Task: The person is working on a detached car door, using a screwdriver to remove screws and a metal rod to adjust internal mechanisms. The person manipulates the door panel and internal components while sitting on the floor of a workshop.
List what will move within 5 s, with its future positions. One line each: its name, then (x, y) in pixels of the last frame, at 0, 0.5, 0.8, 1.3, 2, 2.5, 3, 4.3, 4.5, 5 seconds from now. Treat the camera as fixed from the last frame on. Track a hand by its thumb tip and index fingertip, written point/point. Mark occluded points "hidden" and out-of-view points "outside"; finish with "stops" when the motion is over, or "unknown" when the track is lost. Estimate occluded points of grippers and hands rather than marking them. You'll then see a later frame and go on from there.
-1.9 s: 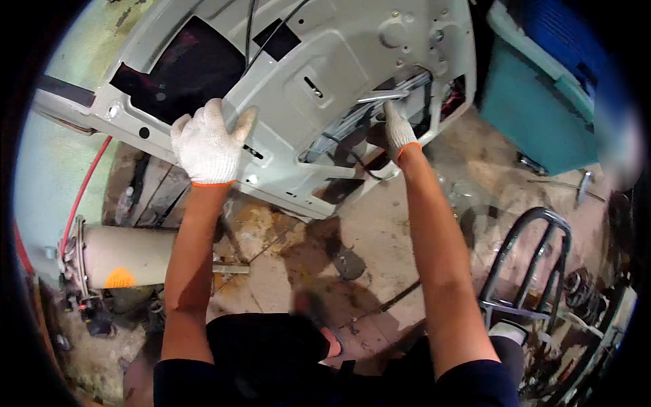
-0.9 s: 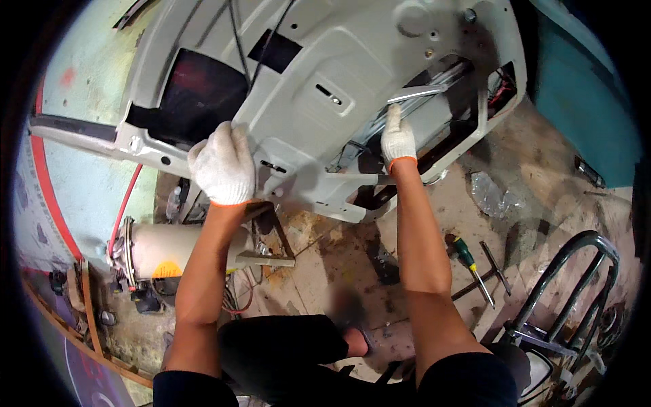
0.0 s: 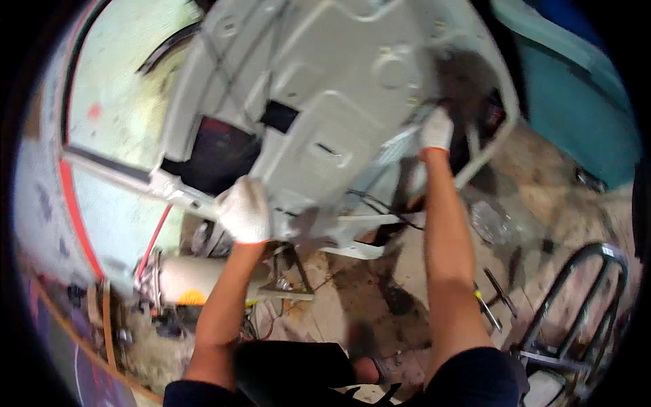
left hand: (254, 183)/(249, 182) (258, 183)/(256, 184) (262, 182)/(255, 181) (258, 184)/(252, 184) (254, 184)/(250, 186) (255, 174)/(251, 179) (260, 171)/(253, 178) stops
right hand: (430, 110)/(427, 114) (411, 154)/(390, 144) (401, 146)/(380, 136) (400, 157)/(380, 149) (370, 167)/(373, 178) (407, 234)/(413, 231) (501, 315)/(500, 307) (490, 292)/(488, 281) (494, 295)/(491, 287) (497, 300)/(499, 292)

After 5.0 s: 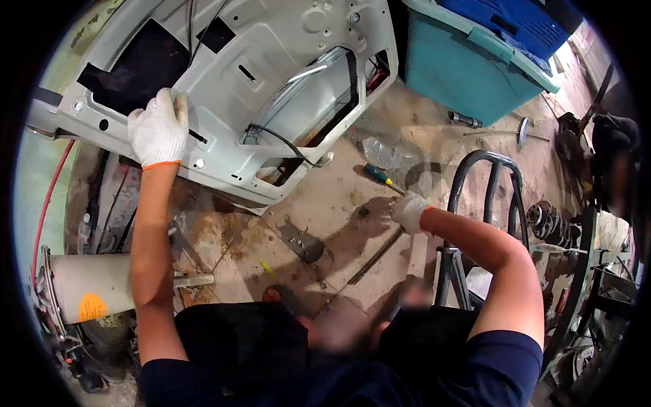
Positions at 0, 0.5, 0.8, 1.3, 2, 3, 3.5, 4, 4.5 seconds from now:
green and yellow screwdriver: (388, 181) (370, 141) (407, 26) (399, 51) (391, 58) (385, 65) (383, 62) (370, 71) (353, 81)
right hand: (404, 222)/(403, 216) (370, 153)/(371, 130) (411, 45)/(397, 42) (397, 72)/(392, 60) (392, 80)/(390, 67) (386, 80)/(385, 70) (389, 79)/(390, 68) (389, 79)/(388, 67) (393, 59)/(386, 67)

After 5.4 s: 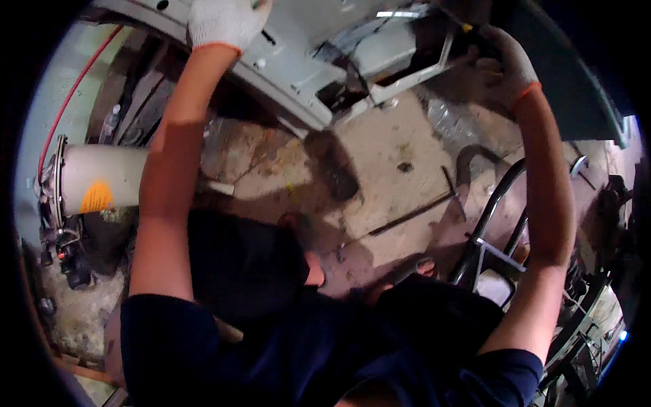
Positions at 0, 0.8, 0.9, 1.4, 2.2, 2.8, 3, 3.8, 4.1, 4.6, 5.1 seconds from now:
green and yellow screwdriver: (468, 27) (460, 29) (447, 28) (489, 53) (466, 26) (483, 43) (476, 40) (463, 32) (467, 36) (466, 35) (461, 31)
left hand: outside (392, 35)/(388, 22) (423, 24)/(426, 32) (444, 14)/(456, 22) (427, 5)/(431, 13) (432, 9)/(433, 17) (436, 13)/(437, 20) (428, 7)/(434, 13) (433, 9)/(436, 15) (429, 9)/(437, 15) (435, 7)/(441, 15)
right hand: (467, 35)/(467, 32) (463, 45)/(467, 48) (471, 43)/(460, 48) (497, 40)/(473, 51) (465, 31)/(487, 33) (473, 45)/(492, 33) (481, 50)/(497, 55) (480, 55)/(485, 50) (496, 50)/(485, 60) (493, 48)/(505, 59) (493, 55)/(496, 69)

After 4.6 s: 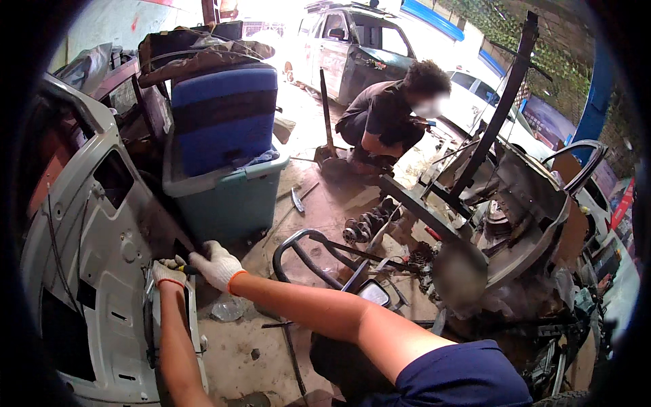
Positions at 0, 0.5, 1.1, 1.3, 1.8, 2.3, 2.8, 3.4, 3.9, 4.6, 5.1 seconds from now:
green and yellow screwdriver: (182, 268) (178, 265) (178, 267) (176, 269) (180, 275) (209, 281) (268, 289) (255, 302) (194, 238) stops
left hand: (153, 261)/(160, 262) (154, 257)/(161, 259) (139, 261)/(143, 261) (137, 261)/(142, 261) (137, 265)/(145, 267) (151, 254)/(157, 256) (236, 383)/(230, 384) (242, 392)/(240, 390) (190, 371)/(177, 370) (267, 397)/(250, 398) (263, 399)/(249, 401)
right hand: (195, 258)/(205, 250) (200, 257)/(209, 257) (189, 264)/(191, 259) (188, 265)/(190, 266) (189, 271)/(193, 279) (223, 296)/(232, 293) (271, 288)/(280, 279) (261, 296)/(265, 285) (202, 223)/(205, 233) (211, 217)/(213, 225) (208, 222)/(210, 230)

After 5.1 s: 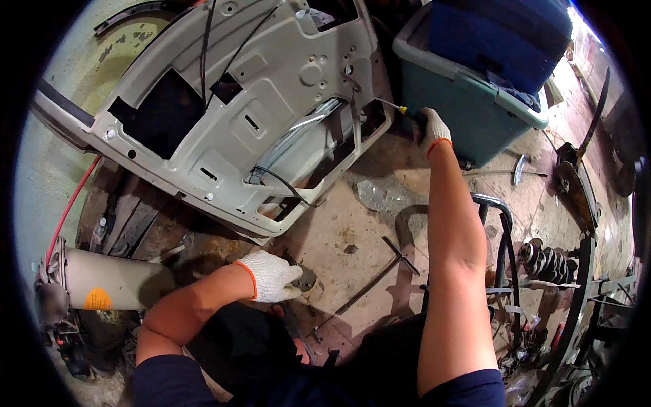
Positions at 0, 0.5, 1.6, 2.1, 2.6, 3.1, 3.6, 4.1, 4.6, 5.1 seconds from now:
green and yellow screwdriver: (403, 110) (403, 108) (401, 110) (402, 109) (394, 112) (381, 104) (376, 105) (386, 112) (377, 109) (369, 106)
left hand: (298, 293)/(288, 280) (296, 293)/(287, 281) (295, 298)/(283, 285) (294, 299)/(282, 284) (295, 300)/(283, 286) (287, 311)/(285, 292) (287, 310)/(291, 290) (278, 327)/(284, 308) (284, 289)/(287, 279) (281, 284)/(284, 272)
right hand: (424, 108)/(421, 117) (424, 107)/(421, 116) (424, 109)/(420, 118) (426, 108)/(422, 116) (408, 112)/(407, 117) (388, 112)/(395, 109) (380, 108)/(381, 116) (379, 121)/(383, 122) (376, 131)/(380, 122) (394, 109)/(394, 114)

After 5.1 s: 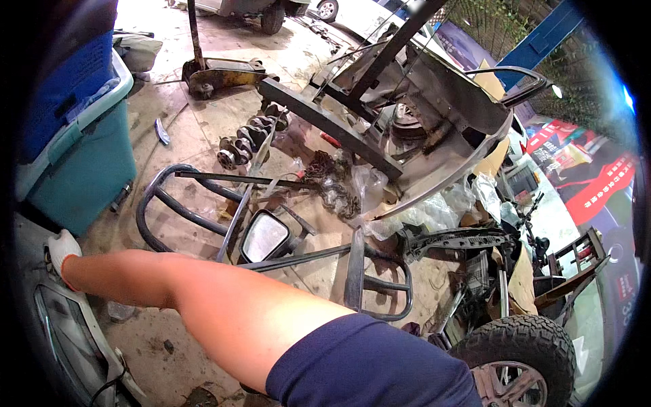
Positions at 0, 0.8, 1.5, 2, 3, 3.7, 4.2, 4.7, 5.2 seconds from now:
green and yellow screwdriver: (48, 263) (48, 249) (41, 255) (42, 258) (50, 248) (50, 240) stops
left hand: outside outside outside/(136, 406) outside (191, 404)/(177, 401) outside outside outside outside
right hand: (56, 238)/(61, 240) (47, 229)/(55, 231) (46, 234)/(51, 231) (49, 238)/(52, 227) (54, 234)/(61, 245) (51, 230)/(58, 229) (57, 207)/(59, 220) (61, 228)/(66, 229) (52, 228)/(59, 221)

